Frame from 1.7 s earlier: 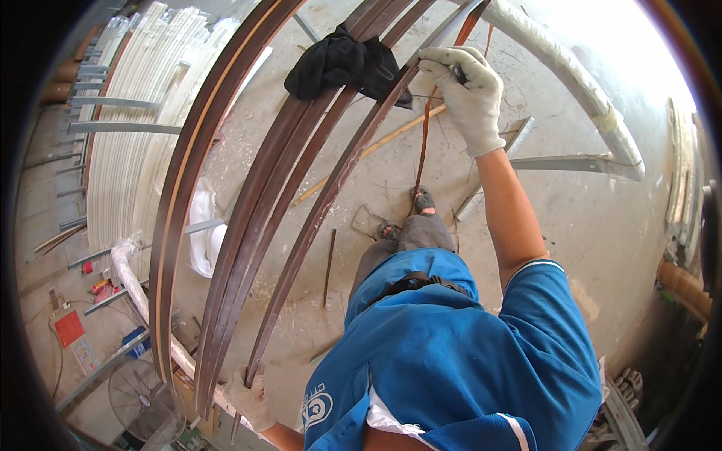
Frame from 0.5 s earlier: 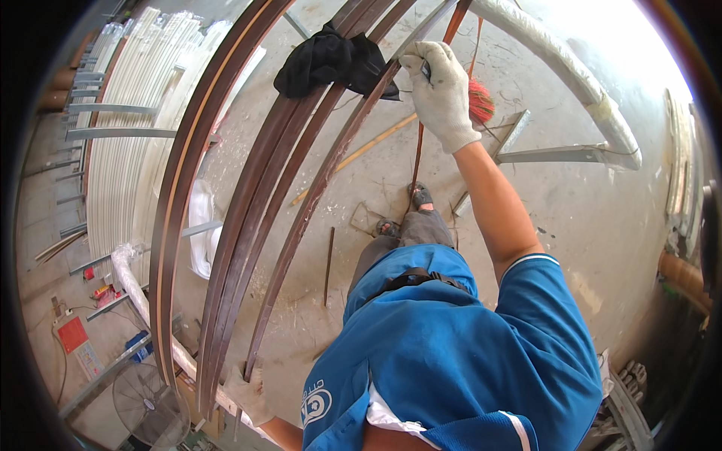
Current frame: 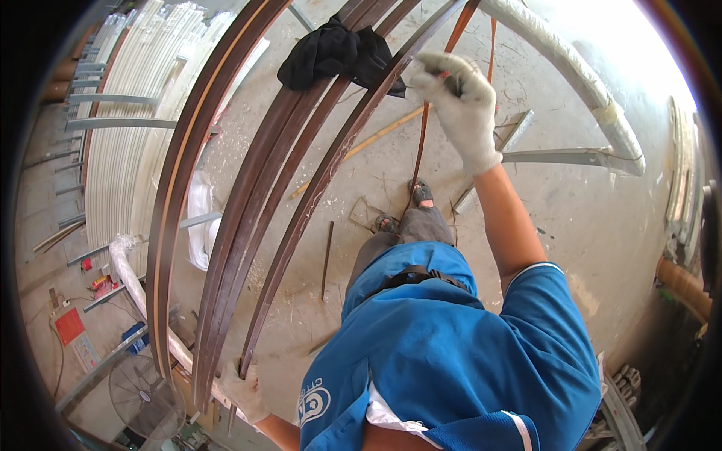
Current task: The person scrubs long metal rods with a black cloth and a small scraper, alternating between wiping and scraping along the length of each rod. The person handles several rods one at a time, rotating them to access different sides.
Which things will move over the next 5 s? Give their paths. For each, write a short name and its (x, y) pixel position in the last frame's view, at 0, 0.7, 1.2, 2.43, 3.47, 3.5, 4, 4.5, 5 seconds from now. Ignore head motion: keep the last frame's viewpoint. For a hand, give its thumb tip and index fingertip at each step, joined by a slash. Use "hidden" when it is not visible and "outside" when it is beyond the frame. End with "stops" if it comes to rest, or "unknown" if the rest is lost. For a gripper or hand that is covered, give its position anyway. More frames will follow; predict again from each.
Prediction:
small dark scraper: (449, 81) (446, 89) (434, 129) (433, 72) (393, 73) (393, 74) (400, 58) (397, 58) (403, 57)
right hand: (405, 90)/(413, 70) (411, 79)/(403, 77) (397, 123)/(396, 115) (438, 61)/(426, 59) (395, 79)/(403, 76) (391, 83)/(399, 79) (400, 67)/(406, 64) (400, 63)/(407, 63) (404, 63)/(411, 64)

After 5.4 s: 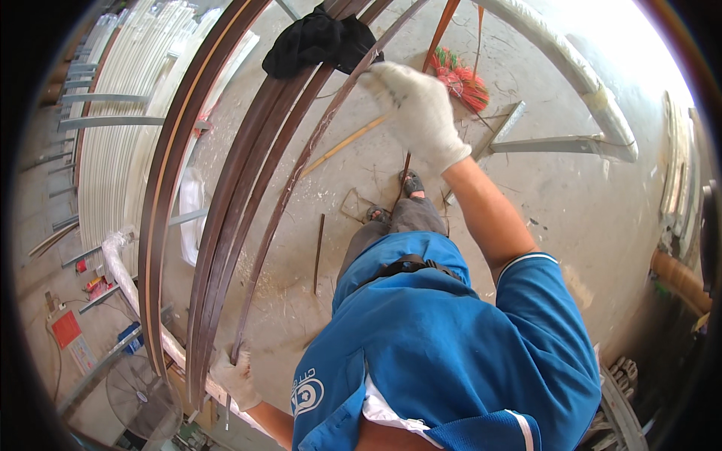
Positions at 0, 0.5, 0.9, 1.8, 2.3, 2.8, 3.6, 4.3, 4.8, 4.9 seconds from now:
small dark scraper: (384, 45) (381, 48) (383, 46) (389, 43) (397, 44) (367, 74) (360, 84) (354, 94) (399, 53) (396, 48)
right hand: (368, 78)/(374, 73) (388, 51)/(391, 47) (369, 74)/(373, 69) (388, 47)/(397, 50) (393, 47)/(398, 44) (374, 65)/(384, 66) (368, 75)/(379, 73) (359, 94)/(369, 90) (398, 61)/(401, 58) (401, 57)/(400, 52)

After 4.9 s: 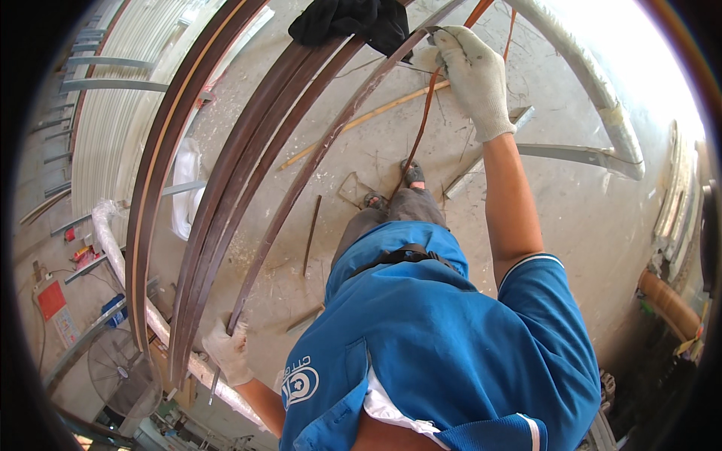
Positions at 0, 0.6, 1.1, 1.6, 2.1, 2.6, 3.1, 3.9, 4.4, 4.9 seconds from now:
long brown rod: (324, 144) (325, 143) (322, 160) (316, 176) (309, 195) (285, 238) (286, 252) (298, 230) (319, 163) (311, 153)
small dark scraper: (432, 33) (421, 45) hidden hidden hidden hidden hidden hidden (436, 109) (401, 75)
left hand: (248, 313)/(233, 317) (247, 312)/(230, 316) (252, 314)/(239, 325) (256, 302)/(244, 311) (267, 303)/(252, 312) (270, 302)/(252, 308) (255, 342)/(250, 332) (260, 338)/(254, 330) (251, 331)/(243, 331) (238, 337)/(228, 336)
right hand: (437, 42)/(435, 37) (430, 44)/(430, 35) (346, 157)/(313, 131) (410, 66)/(387, 39) (447, 43)/(419, 12) (317, 216)/(289, 200) (349, 167)/(313, 147) (278, 309)/(257, 301) (442, 102)/(429, 98) (404, 67)/(400, 59)

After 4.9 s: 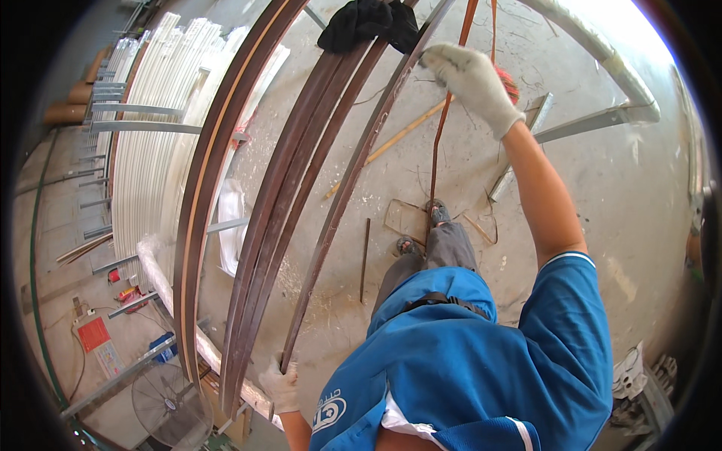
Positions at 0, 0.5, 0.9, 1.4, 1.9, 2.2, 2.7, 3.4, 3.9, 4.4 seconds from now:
small dark scraper: (426, 63) (422, 60) (446, 63) (437, 81) (443, 70) (446, 96) (444, 75) (454, 85) (425, 83) (454, 86)
right hand: (428, 55)/(422, 51) (423, 62)/(419, 57) (421, 71)/(421, 51) (408, 87)/(412, 77) (419, 64)/(415, 52) (414, 108)/(409, 97) (412, 72)/(409, 56) (417, 87)/(419, 74) (413, 74)/(407, 63) (417, 86)/(415, 72)

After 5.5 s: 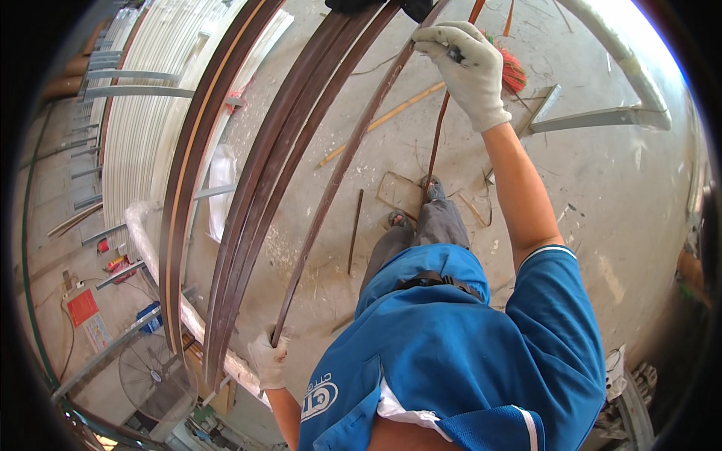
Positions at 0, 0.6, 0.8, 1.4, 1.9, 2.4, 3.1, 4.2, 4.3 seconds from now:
long brown rod: (354, 140) (353, 140) (352, 140) (353, 139) (355, 141) (356, 143) (353, 145) (348, 156) (348, 157)
small dark scraper: (455, 53) (442, 126) (448, 101) (431, 74) (435, 70) (406, 146) (422, 88) (397, 175) (411, 152)
right hand: (423, 45)/(419, 33) (417, 128)/(417, 125) (419, 113)/(423, 103) (411, 72)/(403, 61) (401, 65)/(395, 54) (385, 147)/(374, 138) (393, 82)/(389, 74) (375, 181)/(370, 166) (381, 163)/(381, 147)

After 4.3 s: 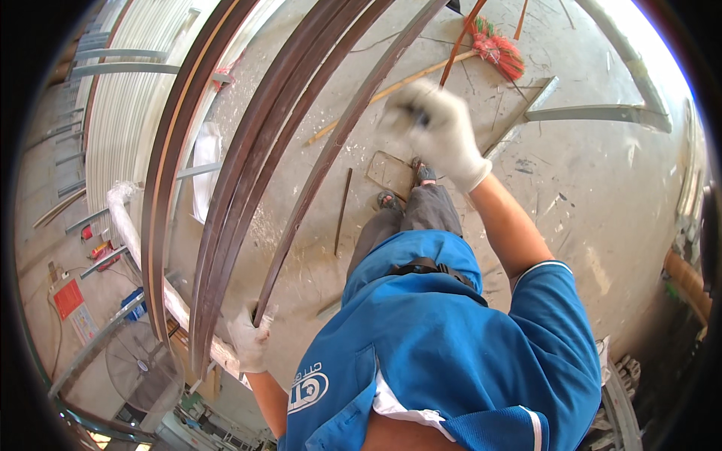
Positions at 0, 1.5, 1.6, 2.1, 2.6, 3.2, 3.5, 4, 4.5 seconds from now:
long brown rod: (344, 125) (326, 178) (325, 186) (331, 205) (305, 247) (287, 281) (290, 280) (290, 284) (292, 270)
left hand: (276, 306)/(263, 306) (291, 294)/(275, 293) (293, 293)/(280, 292) (300, 297)/(289, 290) (271, 309)/(299, 301) (277, 275)/(299, 280) (278, 260)/(297, 264) (281, 244)/(300, 251) (285, 233)/(307, 242)
right hand: (388, 126)/(388, 109) (344, 171)/(321, 154) (309, 257)/(293, 248) (423, 39)/(401, 15) (394, 94)/(370, 71) (284, 324)/(260, 320) (302, 283)/(274, 276) (295, 308)/(272, 303) (283, 320)/(260, 319)

